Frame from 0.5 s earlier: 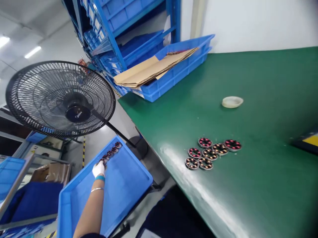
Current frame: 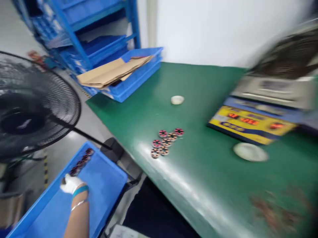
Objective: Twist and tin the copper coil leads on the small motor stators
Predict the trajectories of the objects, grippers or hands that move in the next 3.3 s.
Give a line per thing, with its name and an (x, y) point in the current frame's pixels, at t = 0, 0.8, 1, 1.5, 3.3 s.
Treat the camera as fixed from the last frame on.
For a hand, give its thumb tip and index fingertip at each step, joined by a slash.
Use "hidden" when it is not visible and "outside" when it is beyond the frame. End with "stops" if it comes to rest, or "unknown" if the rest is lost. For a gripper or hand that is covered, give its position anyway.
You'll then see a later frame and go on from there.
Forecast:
small motor stator with copper coils: (65, 180) (244, 186) (256, 191) (295, 219) (294, 232)
left hand: (76, 158)/(78, 156) (240, 162)/(262, 194) (252, 171)/(266, 196) (285, 184)/(275, 215) unknown

